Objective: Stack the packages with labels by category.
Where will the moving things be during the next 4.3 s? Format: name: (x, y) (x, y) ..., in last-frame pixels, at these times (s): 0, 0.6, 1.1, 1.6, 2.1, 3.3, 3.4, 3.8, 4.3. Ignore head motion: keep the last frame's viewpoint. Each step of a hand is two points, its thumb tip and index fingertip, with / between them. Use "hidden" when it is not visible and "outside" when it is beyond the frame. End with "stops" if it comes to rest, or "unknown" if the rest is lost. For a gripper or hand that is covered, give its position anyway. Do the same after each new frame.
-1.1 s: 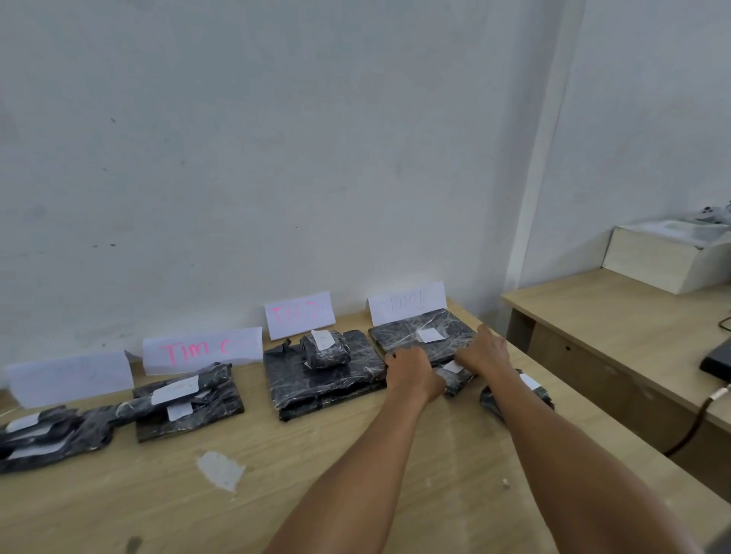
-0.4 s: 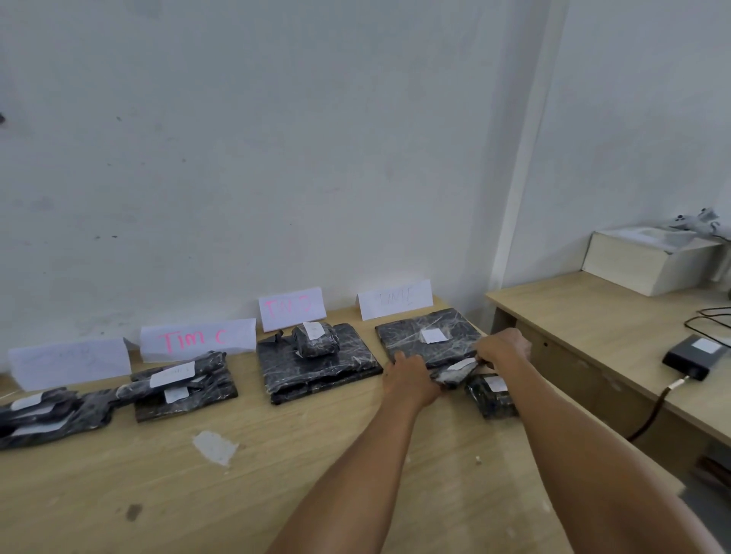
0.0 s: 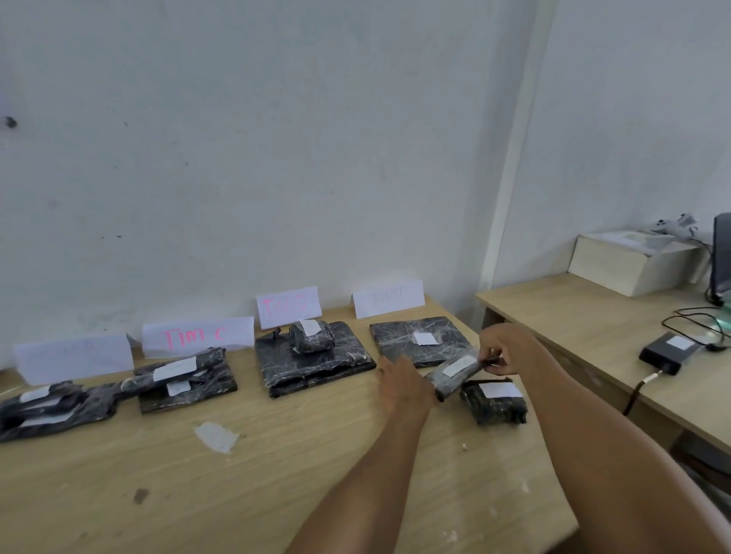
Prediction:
slim black wrapped package with white label: (456, 371) (432, 348) (411, 331) stops
small chunky black wrapped package with white label: (495, 401) (495, 401) (495, 401) (495, 401) (495, 401) (458, 374) (454, 369) (446, 345) (417, 320)
left hand: (418, 379)/(406, 367) (411, 361)/(411, 366) (410, 356)/(402, 346) (420, 352)/(404, 348) (425, 372)/(405, 339) (441, 369)/(427, 358) (441, 365)/(424, 351) (437, 344)/(428, 334) (410, 340)/(403, 309)
right hand: (485, 360)/(487, 355) (465, 345)/(467, 353) (429, 339)/(431, 340) (430, 342)/(430, 344) (454, 345)/(457, 332) (465, 363)/(465, 366) (463, 359)/(464, 364) (459, 340)/(459, 341) (417, 329)/(426, 311)

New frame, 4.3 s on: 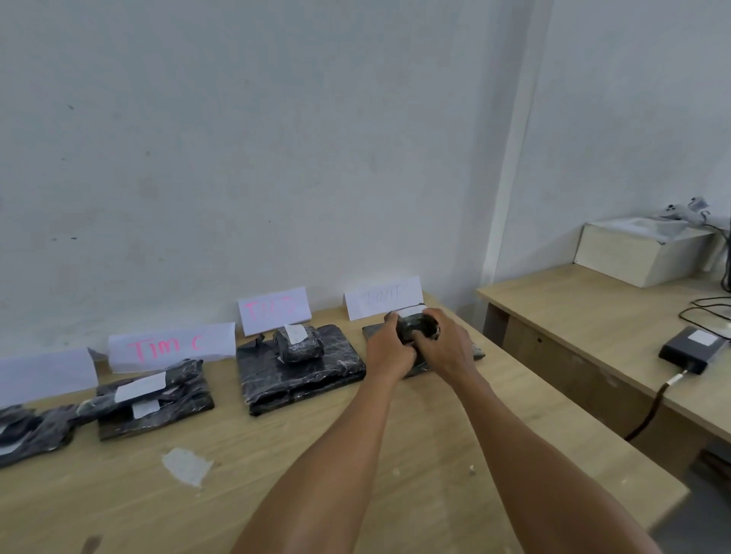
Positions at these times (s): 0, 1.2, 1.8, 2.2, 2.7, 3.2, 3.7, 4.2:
left hand: (407, 346)/(398, 312) (410, 355)/(396, 359) (381, 345)/(366, 317) (161, 372)/(180, 335) (91, 398)/(113, 382) (100, 412)/(107, 388) (94, 413)/(103, 391) (94, 418)/(104, 393)
right hand: (414, 334)/(423, 313) (437, 346)/(444, 359) (423, 352)/(444, 330) (243, 349)/(231, 334) (143, 384)/(134, 382) (147, 387)/(139, 381) (141, 392)/(144, 384) (125, 394)/(160, 373)

